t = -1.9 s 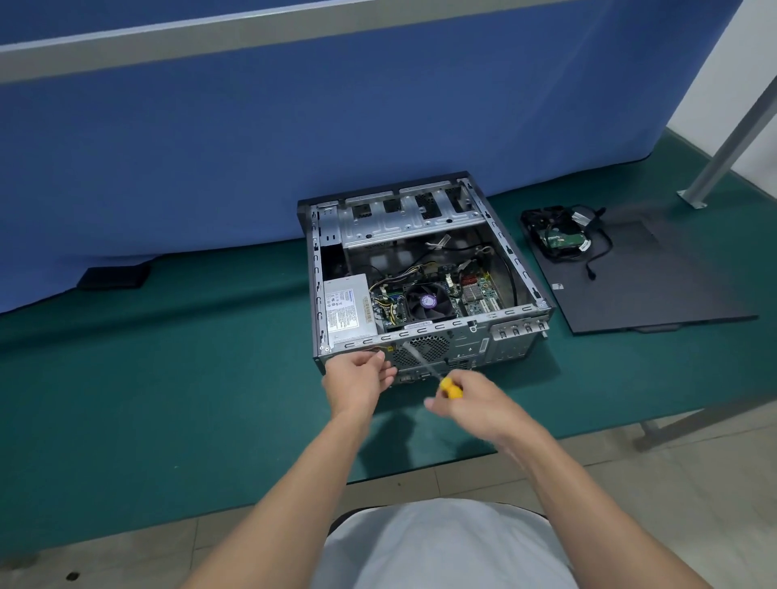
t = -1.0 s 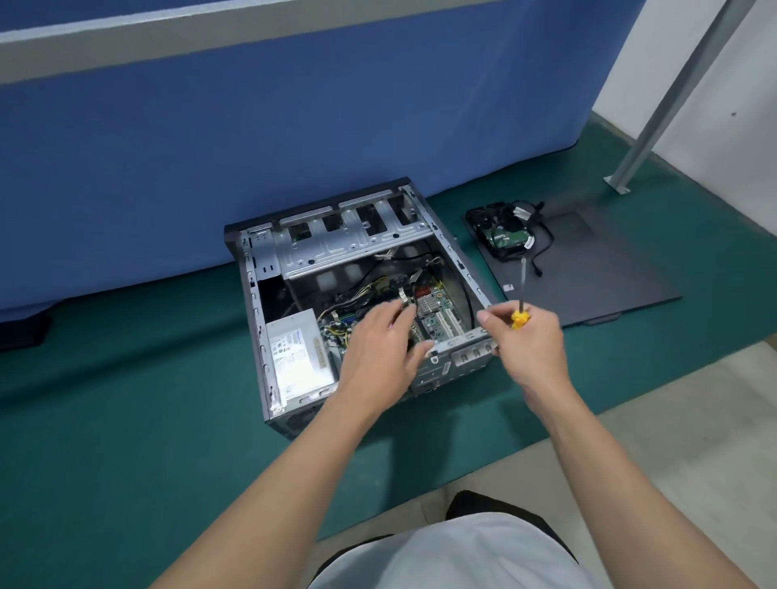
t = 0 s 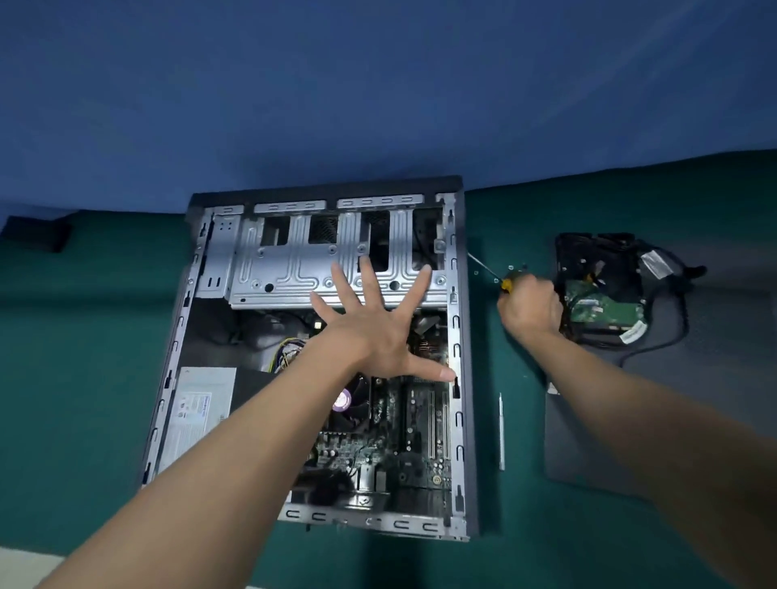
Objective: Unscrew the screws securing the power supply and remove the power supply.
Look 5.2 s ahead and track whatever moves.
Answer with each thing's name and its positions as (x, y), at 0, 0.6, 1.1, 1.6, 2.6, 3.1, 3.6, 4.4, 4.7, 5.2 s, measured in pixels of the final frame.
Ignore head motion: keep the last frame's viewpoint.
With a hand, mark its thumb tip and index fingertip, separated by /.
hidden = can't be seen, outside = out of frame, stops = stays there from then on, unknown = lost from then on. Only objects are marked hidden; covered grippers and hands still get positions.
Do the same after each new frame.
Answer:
yellow-handled screwdriver: (500, 281) (526, 294) (342, 439) (208, 551) (204, 545) (209, 540) stops
left hand: (454, 377)/(425, 266) (425, 365)/(403, 279) (231, 462)/(245, 411) (146, 491)/(151, 452) (217, 488)/(227, 487) (219, 490)/(227, 485) (220, 489)/(226, 487) (222, 491)/(225, 489) (224, 494)/(223, 491) (222, 499)/(231, 488)
right hand: (513, 296)/(515, 296) (510, 305)/(513, 314) (334, 450)/(346, 450) (195, 557)/(201, 578) (204, 545)/(188, 553) (208, 543)/(193, 546) (204, 543)/(188, 562) (192, 577)/(195, 565) (190, 575)/(207, 562) (191, 582)/(198, 562)

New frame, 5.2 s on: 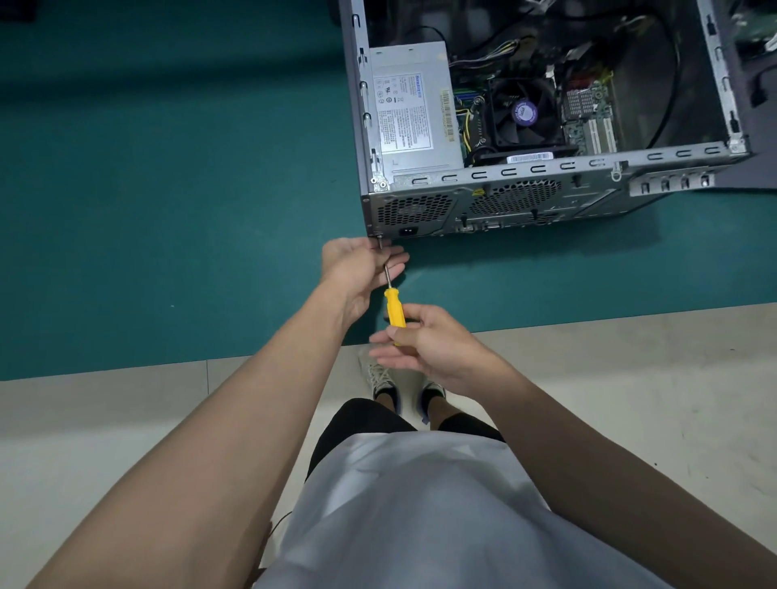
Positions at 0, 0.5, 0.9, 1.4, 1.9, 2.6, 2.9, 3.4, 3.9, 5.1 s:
yellow-handled screwdriver: (391, 293) (387, 293) (389, 294) (388, 294) (390, 295) (392, 295) (389, 296) (392, 295) (397, 293) (504, 266)
left hand: (387, 259)/(392, 248) (386, 259)/(392, 249) (385, 256)/(392, 249) (386, 259)/(392, 251) (388, 260)/(391, 253) (393, 258)/(388, 256) (389, 258)/(392, 255) (387, 257)/(390, 253) (384, 251)/(384, 248) (402, 239)/(413, 241)
right hand: (384, 329)/(378, 318) (382, 324)/(376, 317) (383, 326)/(376, 317) (385, 325)/(377, 311) (383, 329)/(380, 314) (379, 332)/(392, 316) (383, 331)/(387, 324) (388, 328)/(395, 318) (390, 321)/(403, 310) (480, 281)/(481, 287)

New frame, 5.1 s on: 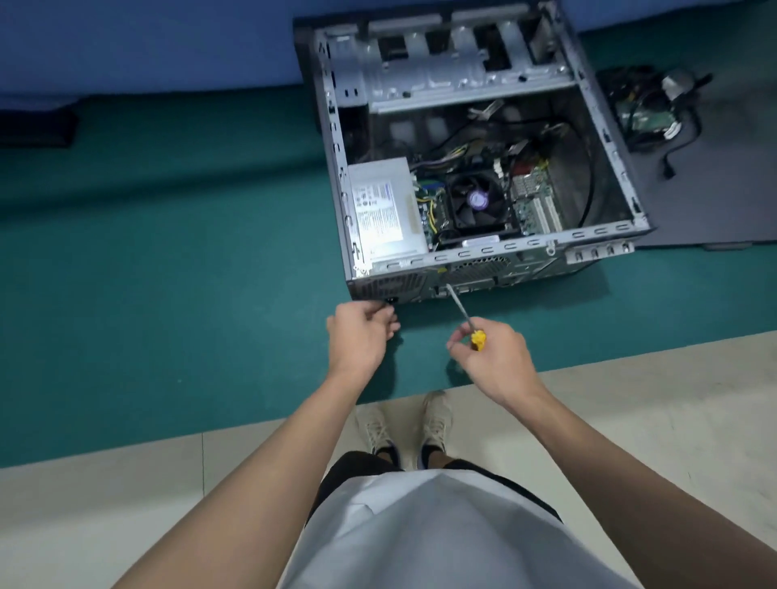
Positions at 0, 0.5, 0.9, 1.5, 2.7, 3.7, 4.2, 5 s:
yellow-handled screwdriver: (472, 328) (556, 228) (704, 129) (598, 95) (564, 190) hidden hidden hidden
left hand: (385, 309)/(394, 310) (495, 242)/(492, 250) (593, 155)/(551, 96) (605, 121)/(544, 67) (602, 123)/(545, 64) (413, 262)/(384, 220) (345, 272)/(372, 228) (397, 220)/(378, 200)
right hand: (453, 342)/(455, 347) (502, 236)/(505, 244) (649, 142)/(651, 151) (590, 112)/(596, 117) (583, 203)/(573, 198) (423, 242)/(418, 199) (423, 289)/(416, 221) (450, 211)/(444, 186)

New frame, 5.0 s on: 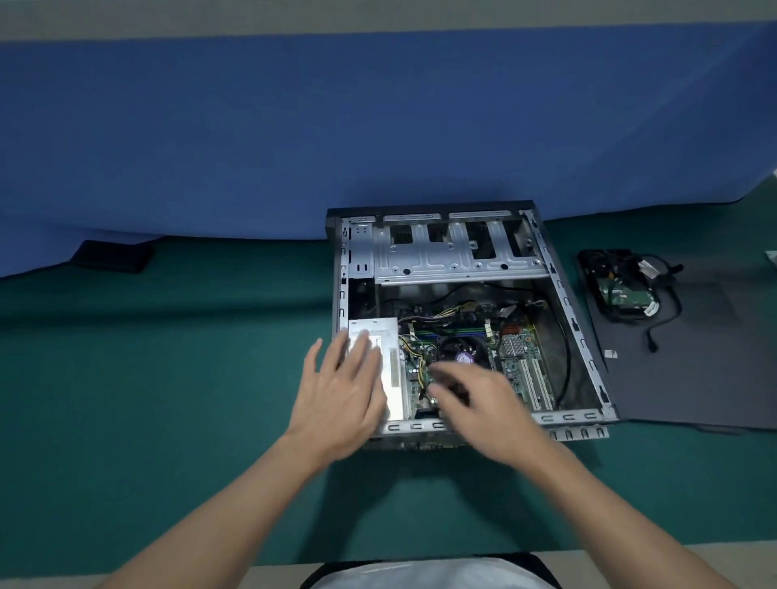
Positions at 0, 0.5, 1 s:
left hand: (380, 385)/(370, 359) (403, 333)/(384, 295) (400, 334)/(378, 305)
right hand: (427, 386)/(427, 357) (482, 316)/(472, 311) (480, 306)/(468, 303)

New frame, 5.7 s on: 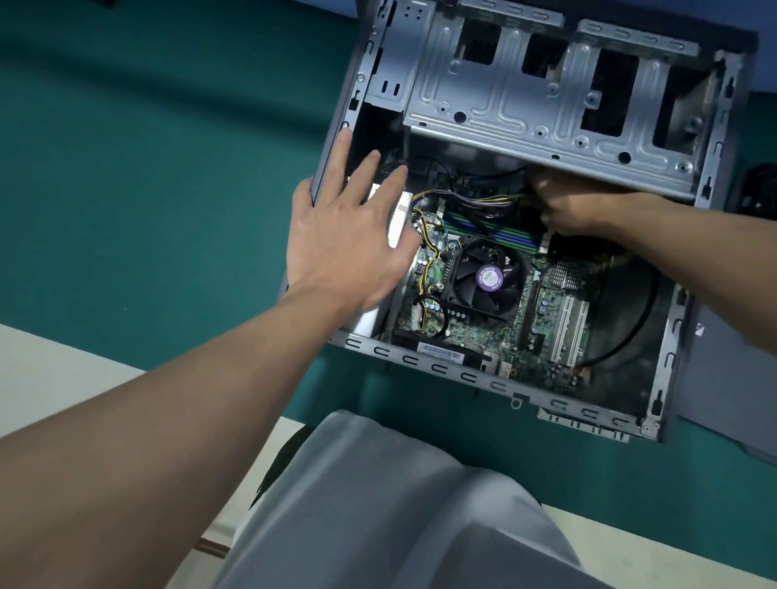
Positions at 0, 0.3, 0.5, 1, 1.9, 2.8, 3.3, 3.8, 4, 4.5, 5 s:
left hand: (410, 217)/(393, 163) (409, 215)/(391, 164) (410, 216)/(393, 161) (412, 216)/(395, 163) (399, 231)/(388, 172) stops
right hand: (534, 211)/(527, 193) (535, 209)/(530, 186) (548, 213)/(539, 185) (546, 219)/(541, 200) (423, 307)/(407, 289) (434, 303)/(451, 318) (426, 308)/(443, 314) (433, 320)/(449, 323) (430, 323)/(449, 326) (430, 311)/(449, 316) (423, 291)/(420, 296)

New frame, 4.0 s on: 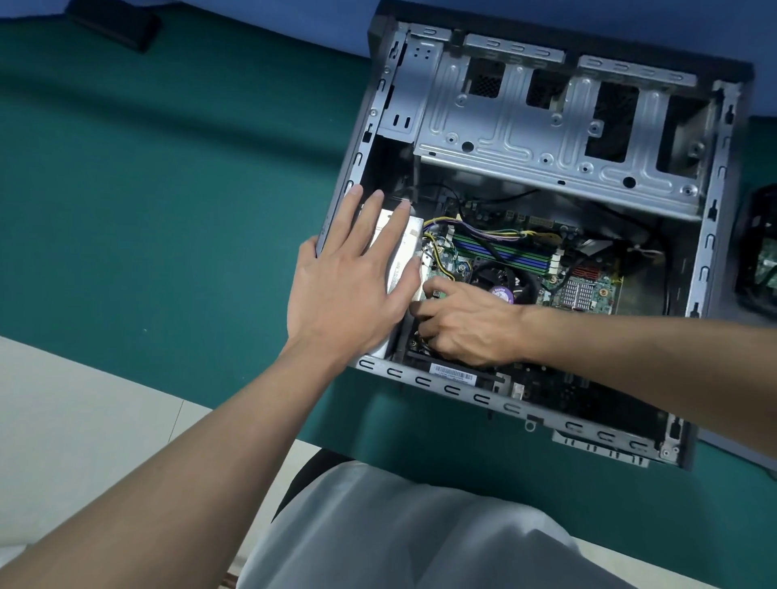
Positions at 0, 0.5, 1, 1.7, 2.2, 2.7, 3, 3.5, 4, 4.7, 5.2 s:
silver power supply with cables: (374, 282) (374, 282) (374, 282) (374, 282) (374, 282) (372, 270) (377, 252) (376, 258) (381, 257) (402, 269) (417, 270)
left hand: (409, 254)/(397, 200) (408, 254)/(396, 200) (406, 255)/(396, 200) (408, 255)/(382, 205) (365, 379)/(355, 283) (320, 332)/(354, 279) (334, 323)/(355, 261) (373, 314)/(350, 226) (373, 309)/(347, 250) (366, 279)/(355, 248) (392, 281)/(349, 246)
right hand: (441, 344)/(459, 346) (441, 332)/(460, 336) (433, 312)/(430, 317) (526, 275)/(520, 254) (354, 345)/(391, 290) (383, 377)/(400, 301) (377, 368)/(405, 283) (357, 322)/(388, 181) (370, 332)/(330, 179) (355, 316)/(373, 214) (387, 232)/(466, 220)

